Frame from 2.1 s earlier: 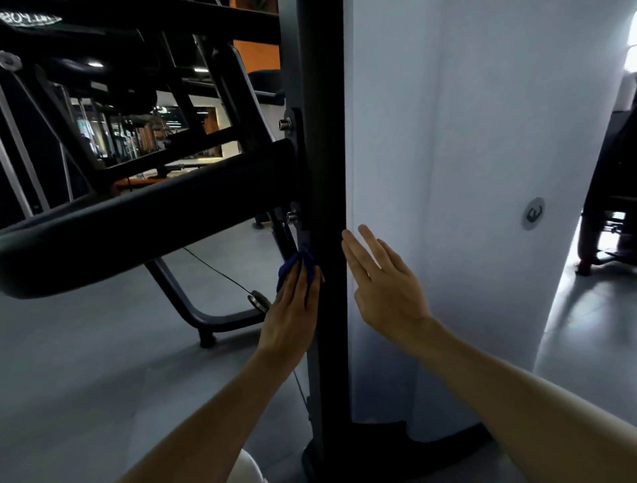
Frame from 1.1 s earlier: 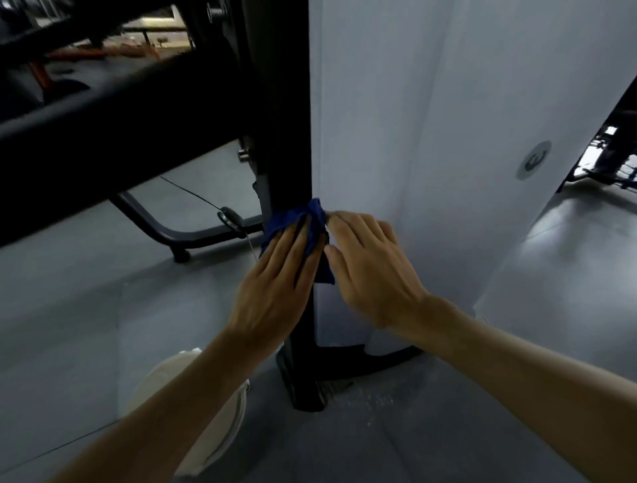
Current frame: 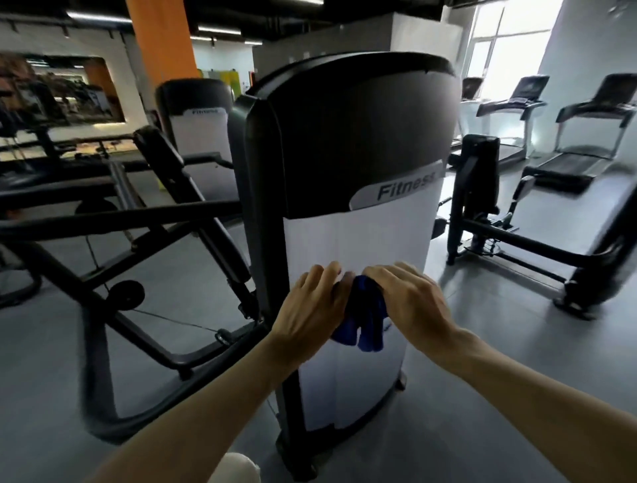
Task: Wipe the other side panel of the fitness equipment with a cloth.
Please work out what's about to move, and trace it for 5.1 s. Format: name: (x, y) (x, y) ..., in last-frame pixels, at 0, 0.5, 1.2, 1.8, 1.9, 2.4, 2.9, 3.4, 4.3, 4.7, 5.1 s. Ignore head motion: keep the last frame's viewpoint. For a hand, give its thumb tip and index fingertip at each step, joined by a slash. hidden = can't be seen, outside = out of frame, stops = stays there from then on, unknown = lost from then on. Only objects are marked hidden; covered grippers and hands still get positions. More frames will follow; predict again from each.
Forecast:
blue cleaning cloth: (362, 312) (523, 329) (618, 233) (503, 124) (498, 113) (470, 112) (463, 107) (464, 109) (465, 99) (464, 90) (461, 92)
left hand: (345, 311)/(343, 272) (485, 312)/(508, 293) (602, 256)/(606, 215) (492, 138)/(497, 113) (489, 129)/(488, 107) (468, 136)/(460, 119) (478, 112)/(466, 97) (462, 110)/(462, 78) (467, 107)/(463, 77) (463, 110)/(461, 78) (460, 109)/(461, 77)
right hand: (366, 285)/(368, 280) (543, 334)/(552, 318) (629, 266)/(628, 230) (503, 142)/(507, 120) (497, 129)/(498, 110) (472, 115)/(461, 106) (464, 123)/(463, 105) (461, 122)/(462, 116) (462, 109)/(462, 95) (461, 103)/(466, 86) (459, 102)/(460, 89)

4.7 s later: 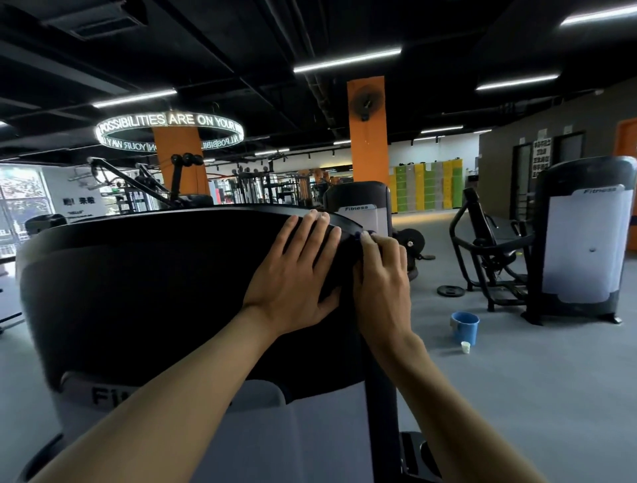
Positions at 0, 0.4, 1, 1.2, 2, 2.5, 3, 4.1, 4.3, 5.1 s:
blue cleaning cloth: (366, 240) (368, 242) (374, 247) (375, 270) (370, 264) (374, 283) (373, 278) (376, 285) (378, 347) (384, 359)
left hand: (342, 280)/(331, 223) (336, 277)/(330, 222) (339, 276)/(330, 222) (335, 276)/(330, 221) (338, 278)/(331, 222) (338, 275)/(332, 224) (344, 290)/(332, 242) (342, 307)/(331, 260) (337, 306)/(331, 260) (351, 346)/(333, 305)
right hand: (361, 263)/(372, 232) (360, 260)/(368, 236) (361, 256)/(361, 242) (359, 274)/(366, 257) (363, 273)/(363, 259) (359, 306)/(360, 287) (361, 300)/(363, 277) (365, 293)/(367, 272) (368, 359)/(371, 333) (369, 361)/(368, 344)

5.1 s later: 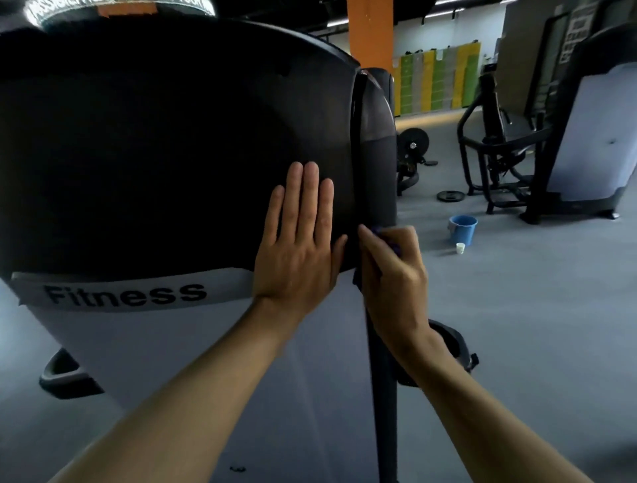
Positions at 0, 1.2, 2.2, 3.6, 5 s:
blue cleaning cloth: (384, 241) (375, 323) (378, 379) (385, 418) (386, 461)
left hand: (343, 226)/(319, 174) (356, 337)/(343, 305) (356, 390)/(348, 369) (359, 429)/(353, 414) (361, 461)/(355, 448)
right hand: (366, 245)/(365, 226) (374, 311)/(373, 296) (373, 379)/(377, 362) (375, 418)/(379, 407) (378, 465)/(380, 441)

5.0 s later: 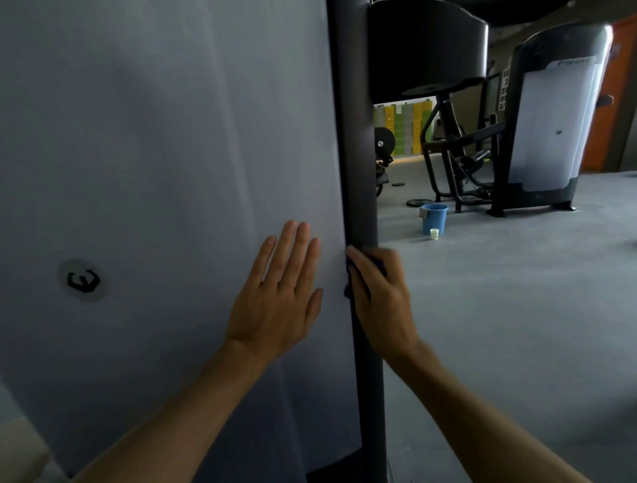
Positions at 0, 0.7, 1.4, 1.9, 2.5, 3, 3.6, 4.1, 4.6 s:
blue cleaning cloth: (362, 271) (357, 256) (358, 286) (363, 333) (366, 354) (373, 410) (374, 438) outside outside
left hand: (319, 280)/(308, 233) (321, 328)/(321, 285) (322, 374)/(325, 331) (326, 376)/(323, 333) (328, 408)/(330, 368) (326, 469)/(342, 432) outside/(341, 460) outside outside
right hand: (348, 270)/(351, 246) (355, 261)/(356, 239) (357, 286)/(358, 268) (360, 333)/(360, 317) (363, 357)/(363, 341) (367, 409)/(365, 394) (371, 442)/(369, 426) outside/(371, 472) outside

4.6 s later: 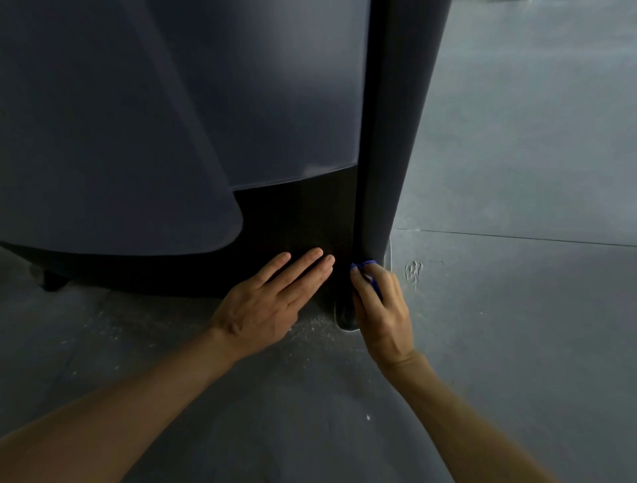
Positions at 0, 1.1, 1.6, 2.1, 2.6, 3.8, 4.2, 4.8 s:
blue cleaning cloth: (367, 276) (361, 310) (379, 289) (392, 298) (397, 293) (391, 257) (404, 224) (412, 171)
left hand: (296, 294)/(325, 259) (290, 295)/(323, 265) (288, 300)/(321, 264) (300, 283)/(337, 242) (354, 251)/(394, 207) (384, 192)/(433, 156) (391, 179)/(430, 146) (412, 144)/(443, 104)
right hand: (359, 284)/(362, 267) (337, 333)/(325, 303) (419, 339)/(375, 306) (403, 359)/(382, 301) (382, 332)/(400, 281) (374, 279)/(388, 252) (399, 237)/(417, 214) (400, 181)/(414, 160)

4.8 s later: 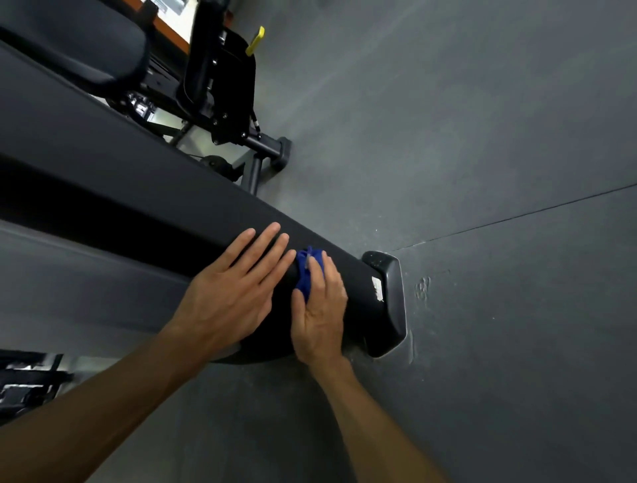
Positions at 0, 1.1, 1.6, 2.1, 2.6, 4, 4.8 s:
blue cleaning cloth: (311, 269) (238, 256) (43, 165) outside outside hidden outside
left hand: (273, 282)/(288, 238) (107, 255)/(102, 191) (25, 239)/outside outside outside unknown
right hand: (298, 286)/(315, 255) (229, 287)/(234, 238) (67, 222)/(21, 143) outside outside unknown

